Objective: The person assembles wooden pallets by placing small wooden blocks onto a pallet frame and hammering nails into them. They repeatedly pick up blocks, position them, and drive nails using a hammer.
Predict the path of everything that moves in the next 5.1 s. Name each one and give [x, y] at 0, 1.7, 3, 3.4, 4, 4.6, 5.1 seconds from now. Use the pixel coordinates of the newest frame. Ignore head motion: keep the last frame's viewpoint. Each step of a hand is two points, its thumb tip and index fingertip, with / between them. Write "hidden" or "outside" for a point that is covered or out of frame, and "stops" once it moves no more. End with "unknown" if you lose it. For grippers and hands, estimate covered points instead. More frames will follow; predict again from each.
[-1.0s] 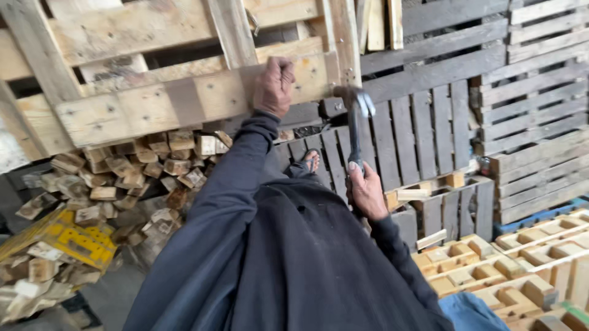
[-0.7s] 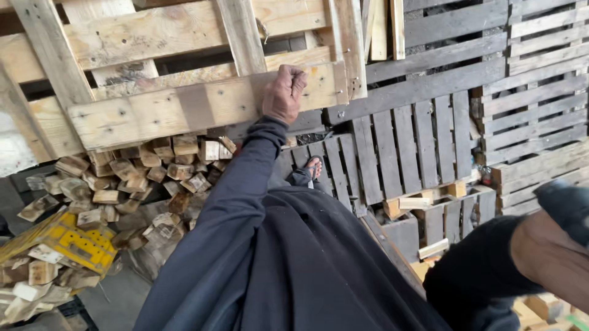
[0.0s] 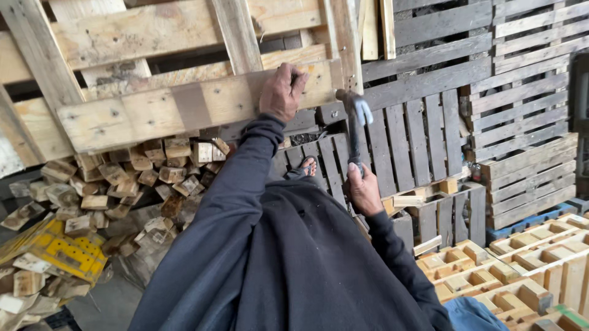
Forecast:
claw hammer with black handle: [354, 136] [348, 135] [515, 192] [448, 155] [336, 122] [308, 99] [261, 9]
left hand: [305, 76]/[296, 77] [317, 89]/[318, 82] [280, 54]/[275, 54] [277, 52]/[281, 50] [286, 53]/[287, 46] [121, 106]/[136, 106] [160, 143]/[158, 139]
right hand: [352, 163]/[351, 173] [336, 167]/[333, 172] [479, 194]/[463, 179] [419, 172]/[408, 166] [338, 151]/[335, 167] [320, 131]/[324, 142] [294, 43]/[304, 25]

